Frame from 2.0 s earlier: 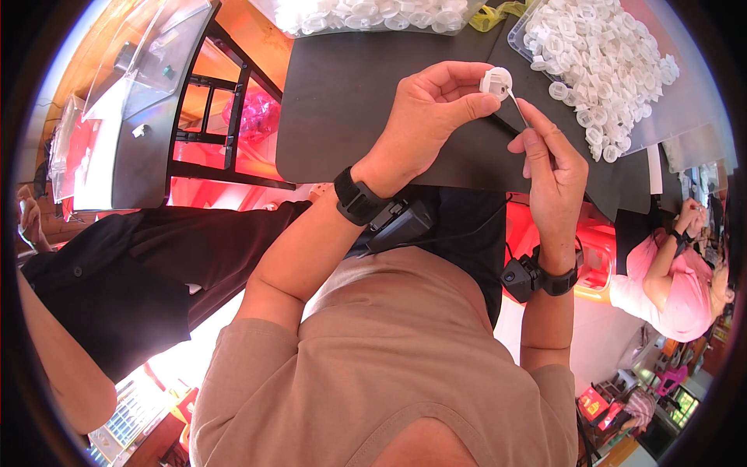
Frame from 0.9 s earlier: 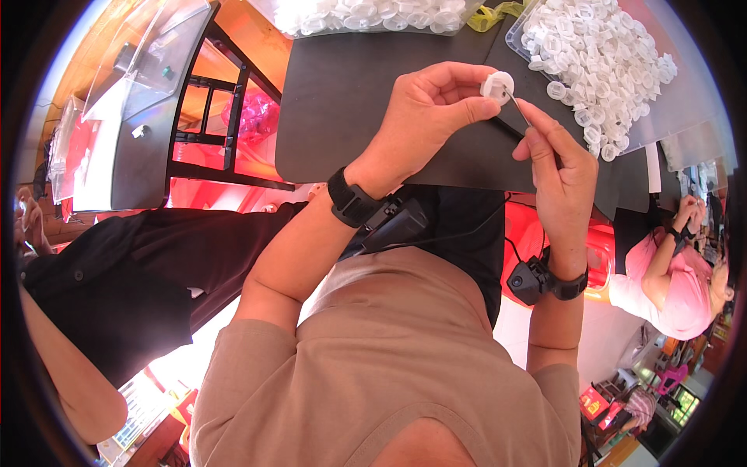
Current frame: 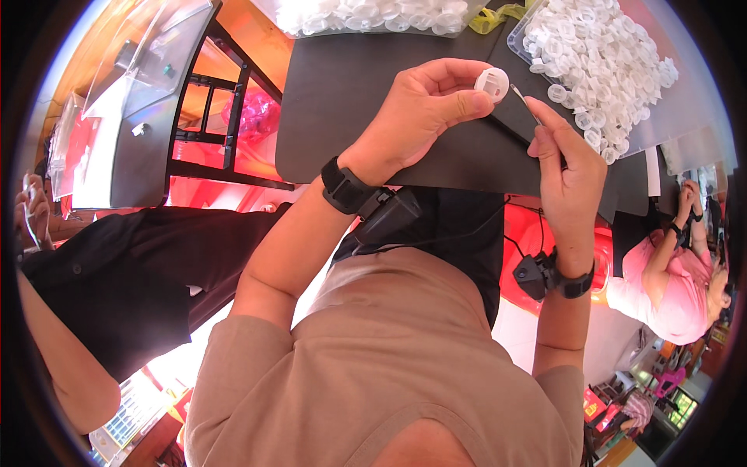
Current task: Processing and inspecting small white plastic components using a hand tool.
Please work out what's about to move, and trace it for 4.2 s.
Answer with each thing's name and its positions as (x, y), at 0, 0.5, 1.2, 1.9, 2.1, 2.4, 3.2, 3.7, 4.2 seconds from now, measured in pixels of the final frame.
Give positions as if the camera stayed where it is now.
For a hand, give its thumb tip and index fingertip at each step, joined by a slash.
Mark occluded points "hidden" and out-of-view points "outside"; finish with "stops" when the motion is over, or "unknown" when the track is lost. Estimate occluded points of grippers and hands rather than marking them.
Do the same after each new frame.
small round white plastic component: (493, 84) (494, 84) (496, 87) (500, 101) (497, 104) (500, 107) (469, 101) (458, 105) (457, 105)
thin metal hand tool: (526, 105) (512, 98) (513, 100) (505, 114) (541, 114) (525, 97) (489, 111) (469, 118) (467, 115)
left hand: (485, 101)/(490, 72) (488, 101)/(490, 69) (491, 106)/(492, 72) (494, 115)/(496, 84) (488, 118)/(496, 87) (490, 119)/(500, 91) (467, 118)/(469, 86) (457, 124)/(455, 93) (458, 124)/(454, 94)
right hand: (543, 133)/(533, 100) (529, 139)/(519, 96) (527, 140)/(525, 99) (529, 152)/(515, 117) (537, 147)/(536, 115) (510, 115)/(513, 106) (512, 149)/(498, 113) (492, 156)/(479, 118) (490, 155)/(477, 116)

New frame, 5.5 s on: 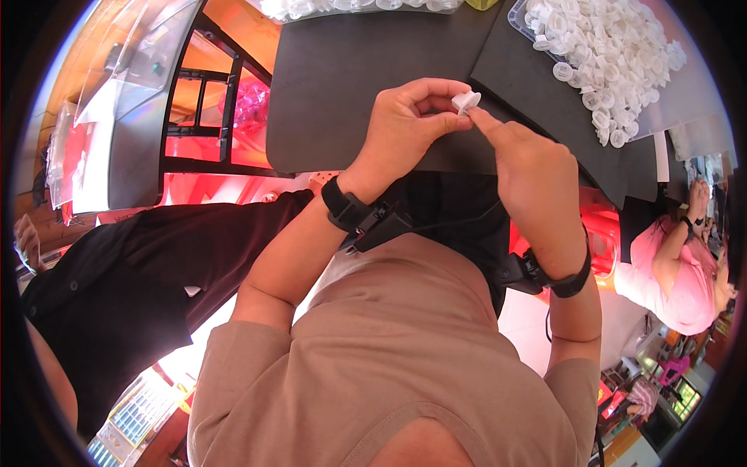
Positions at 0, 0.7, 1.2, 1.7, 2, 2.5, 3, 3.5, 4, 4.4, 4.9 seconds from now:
small round white plastic component: (467, 102) (497, 59) (479, 64) (476, 70) (484, 75) (494, 58) (557, 43) (536, 26) outside outside outside
thin metal hand tool: (467, 112) (539, 52) (497, 77) (482, 82) (480, 84) (551, 68) (609, 69) (577, 15) outside (418, 65) (428, 82)
left hand: (462, 117)/(466, 90) (490, 83)/(493, 37) (476, 88)/(475, 49) (472, 92)/(473, 56) (476, 93)/(482, 62) (491, 75)/(494, 38) (548, 65)/(552, 30) (527, 48)/(529, 11) outside outside outside
right hand: (504, 149)/(481, 113) (510, 73)/(520, 19) (528, 122)/(511, 77) (521, 127)/(497, 84) (520, 130)/(495, 89) (568, 117)/(559, 71) (602, 93)/(606, 58) (558, 35)/(556, 3) (463, 0)/outside (423, 84)/(410, 68) (426, 101)/(416, 88)

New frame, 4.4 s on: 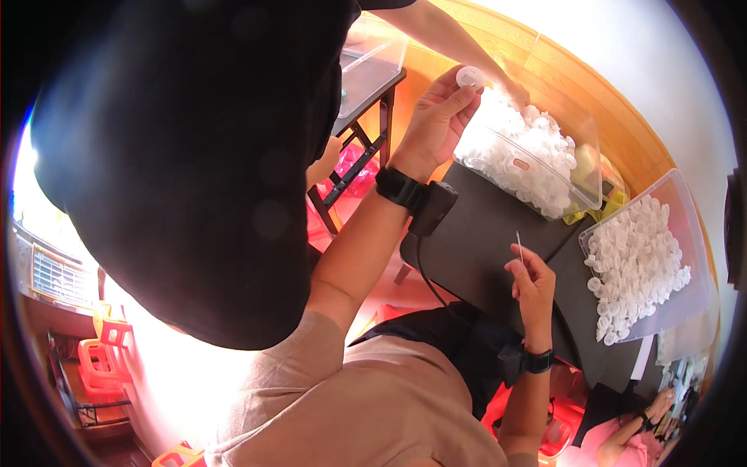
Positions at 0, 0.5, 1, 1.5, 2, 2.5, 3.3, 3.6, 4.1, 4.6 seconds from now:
small round white plastic component: (470, 78) (464, 63) (468, 53) (439, 26) (336, 4) (239, 8) hidden hidden hidden hidden
thin metal hand tool: (519, 248) (516, 260) (516, 259) (514, 260) (520, 260) (570, 269) (554, 274) (548, 272) (556, 280) hidden
left hand: (470, 89)/(470, 69) (463, 74)/(460, 52) (463, 62)/(466, 48) (429, 36)/(428, 21) (457, 65)/(460, 44) (543, 259)/(542, 265) (537, 265)/(539, 269) (533, 264)/(538, 263) (484, 220)/(495, 210) (513, 256)/(523, 246)
right hand: (517, 261)/(513, 246) (509, 271)/(506, 259) (509, 272)/(506, 260) (508, 272)/(505, 261) (508, 273)/(507, 261) (558, 275)/(554, 265) (550, 282)/(548, 271) stops

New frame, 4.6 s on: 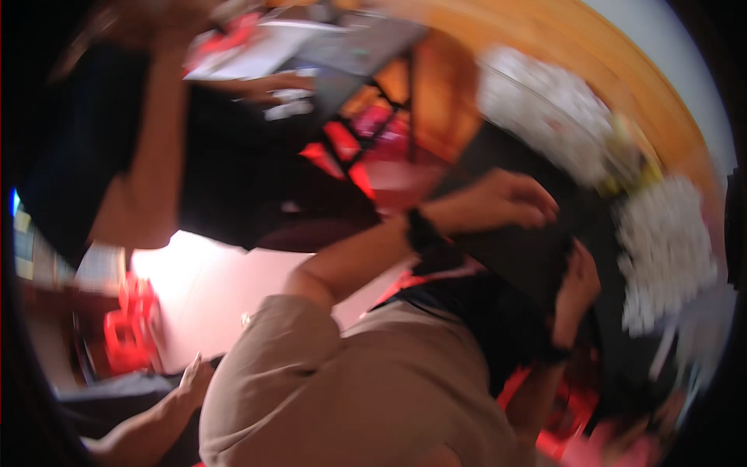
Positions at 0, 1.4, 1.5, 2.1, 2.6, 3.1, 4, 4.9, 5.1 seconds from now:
thin metal hand tool: hidden (608, 236) (611, 238) (607, 235) (601, 233) (593, 237) (591, 226) (593, 232) (593, 232)
small round white plastic component: hidden (584, 238) (584, 239) (586, 233) (578, 230) (579, 212) (580, 202) hidden hidden
left hand: (537, 219)/(548, 207) (576, 238)/(586, 225) (578, 236)/(588, 227) (581, 235)/(589, 227) (570, 235)/(578, 221) (570, 216)/(578, 202) (573, 208)/(579, 192) unknown
right hand: (576, 251)/(575, 239) (594, 242)/(592, 244) (598, 242)/(595, 245) (589, 243)/(587, 241) (589, 244)/(583, 238) (593, 255)/(593, 231) (590, 246)/(594, 221) stops

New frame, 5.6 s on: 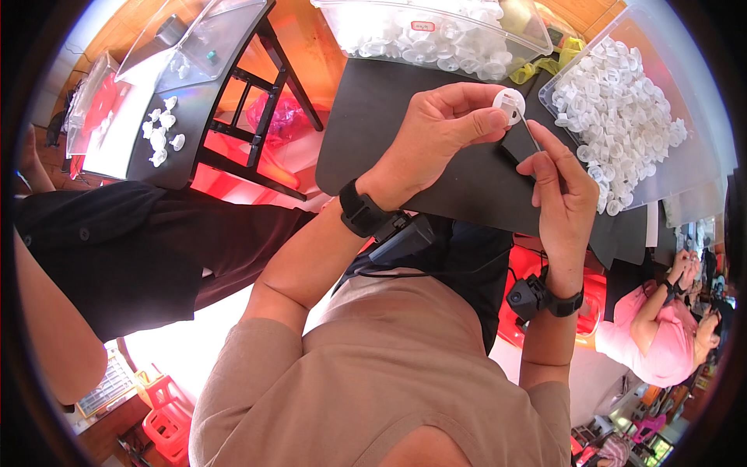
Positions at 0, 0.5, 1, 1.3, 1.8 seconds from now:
right hand: (539, 153)/(532, 125) (543, 158)/(535, 129) (550, 159)/(538, 131) (553, 168)/(539, 129) (550, 165)/(544, 124)

